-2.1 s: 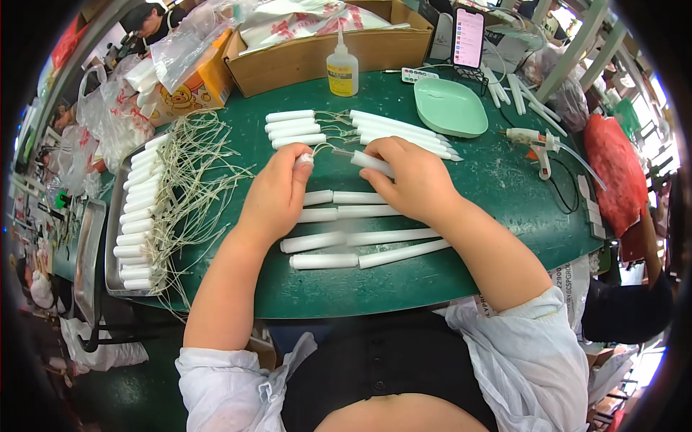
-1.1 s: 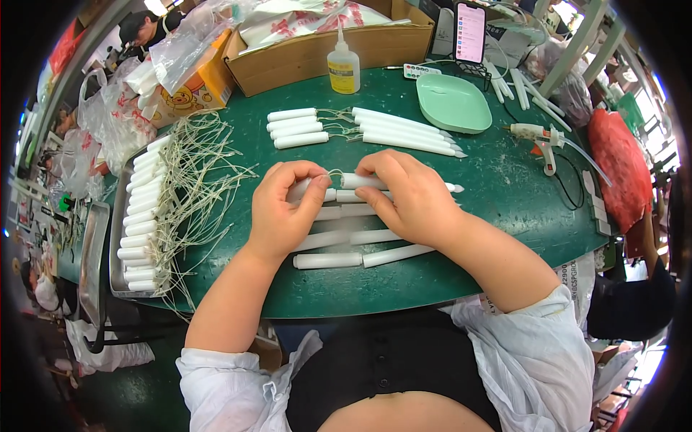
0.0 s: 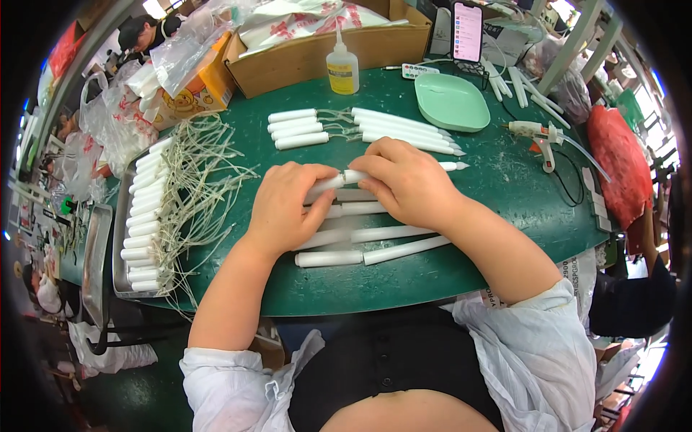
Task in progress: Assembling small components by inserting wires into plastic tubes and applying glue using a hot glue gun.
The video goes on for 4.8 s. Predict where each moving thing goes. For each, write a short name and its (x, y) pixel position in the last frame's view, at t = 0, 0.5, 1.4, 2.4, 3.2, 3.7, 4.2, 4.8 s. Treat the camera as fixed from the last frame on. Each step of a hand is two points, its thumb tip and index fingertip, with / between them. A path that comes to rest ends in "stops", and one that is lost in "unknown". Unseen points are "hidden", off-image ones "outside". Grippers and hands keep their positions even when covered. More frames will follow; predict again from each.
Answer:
white two-part wired candle: (372, 137) (372, 137) (356, 148) (351, 150) (352, 155) (353, 165) stops
white two-part wired candle: (369, 129) (369, 129) (369, 129) (369, 129) (369, 129) (369, 129) (363, 136) (345, 145)
left hand: (328, 194)/(330, 176) (331, 176)/(328, 175) (325, 159)/(321, 150) (331, 164)/(329, 150) (331, 172)/(326, 157) (330, 174)/(330, 168) (304, 149)/(299, 133) (327, 159)/(319, 140)
right hand: (366, 184)/(359, 167) (361, 181)/(363, 170) (363, 162)/(365, 143) (361, 161)/(363, 147) (363, 159)/(360, 149) (359, 171)/(358, 160) (375, 144)/(375, 131) (362, 155)/(353, 138)

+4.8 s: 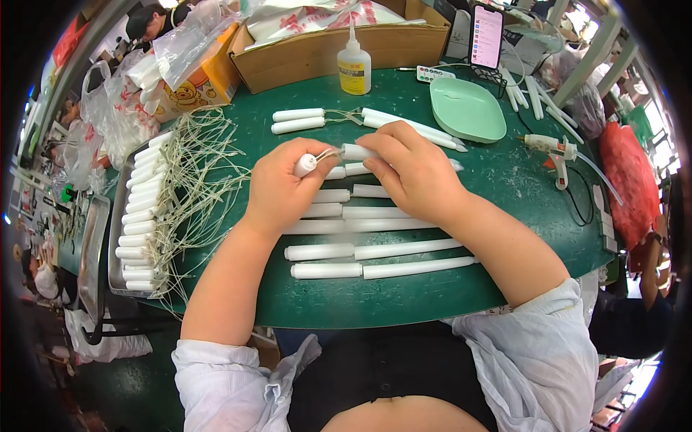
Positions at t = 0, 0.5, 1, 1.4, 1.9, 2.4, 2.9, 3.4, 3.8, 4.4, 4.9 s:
white two-part wired candle: (356, 152) (358, 156) (358, 159) (361, 160) (360, 151) (361, 167) stops
white two-part wired candle: (373, 122) (373, 122) (373, 122) (373, 122) (373, 122) (373, 122) (373, 129) (360, 141) (357, 150) (354, 152) (353, 155)
left hand: (334, 164)/(327, 143) (329, 171)/(327, 155) (333, 167)/(331, 156) (333, 168)/(336, 157) (327, 165)/(326, 145) (321, 160)/(335, 150) (313, 138)/(311, 121) (323, 157)/(323, 137) (327, 157)/(323, 148) (325, 149)/(323, 145) (341, 164)/(335, 153)
right hand: (372, 162)/(364, 144) (374, 163)/(362, 145) (367, 175)/(363, 153) (368, 173)/(361, 152) (368, 156)/(363, 142) (374, 160)/(364, 152) (384, 142)/(385, 129) (372, 154)/(364, 135) (370, 157)/(360, 137) (369, 157)/(364, 139) (367, 164)/(363, 155)

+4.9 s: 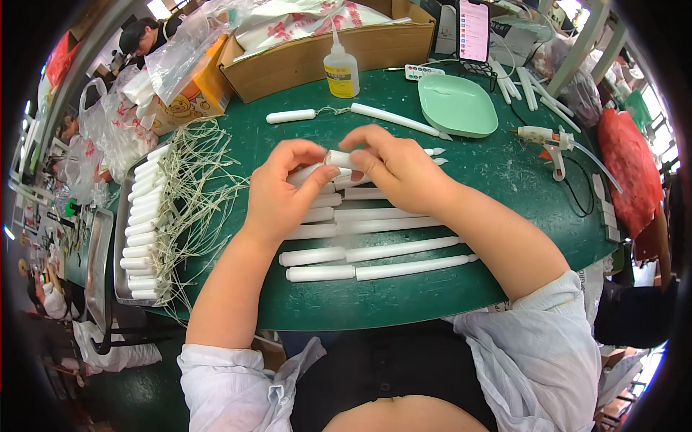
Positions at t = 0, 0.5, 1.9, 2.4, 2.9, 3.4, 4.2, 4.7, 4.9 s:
white two-part wired candle: (341, 159) (353, 146) (346, 159) stops
white two-part wired candle: (362, 109) (362, 109) (359, 123) (332, 130) (328, 139) (329, 145) (319, 148) (330, 145) (331, 147)
left hand: (330, 168)/(324, 158) (328, 174)/(334, 149) (306, 126)/(307, 111) (297, 143)/(293, 141) (306, 160)/(301, 156) (315, 155)/(309, 151) (300, 150)/(302, 144) (302, 158)/(309, 146) (305, 163)/(305, 148)
right hand: (356, 167)/(351, 158) (363, 153)/(353, 139) (375, 129)/(374, 113) (351, 142)/(341, 123) (356, 141)/(336, 127) (351, 151)/(348, 140) (344, 151)/(334, 140) (352, 151)/(344, 132) (351, 152)/(344, 137)

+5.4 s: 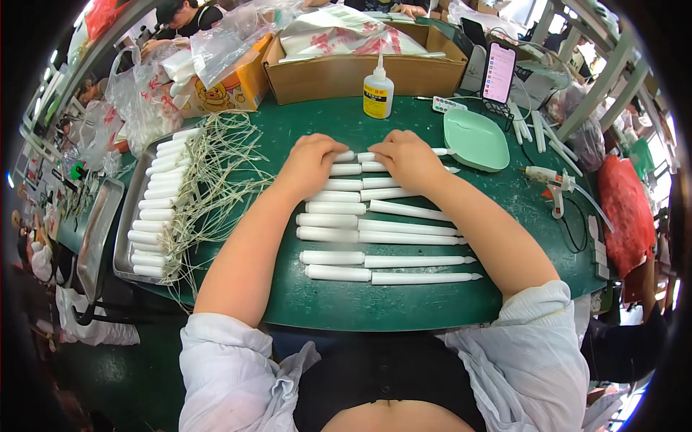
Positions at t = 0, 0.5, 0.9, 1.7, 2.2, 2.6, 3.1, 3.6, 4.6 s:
white two-part wired candle: (369, 157) (377, 172) stops
glue bottle with yellow label: (377, 95) (377, 95) (381, 88) (507, 157) (459, 178) (460, 177) (461, 172) (458, 168) (464, 159)
right hand: (377, 156)/(372, 148) (386, 117)/(403, 88) (378, 108)/(388, 90) (544, 145)/(509, 133) (468, 171)/(458, 157) (465, 172)/(460, 156) (468, 166)/(464, 152) (467, 159)/(464, 150) (472, 149)/(470, 148)

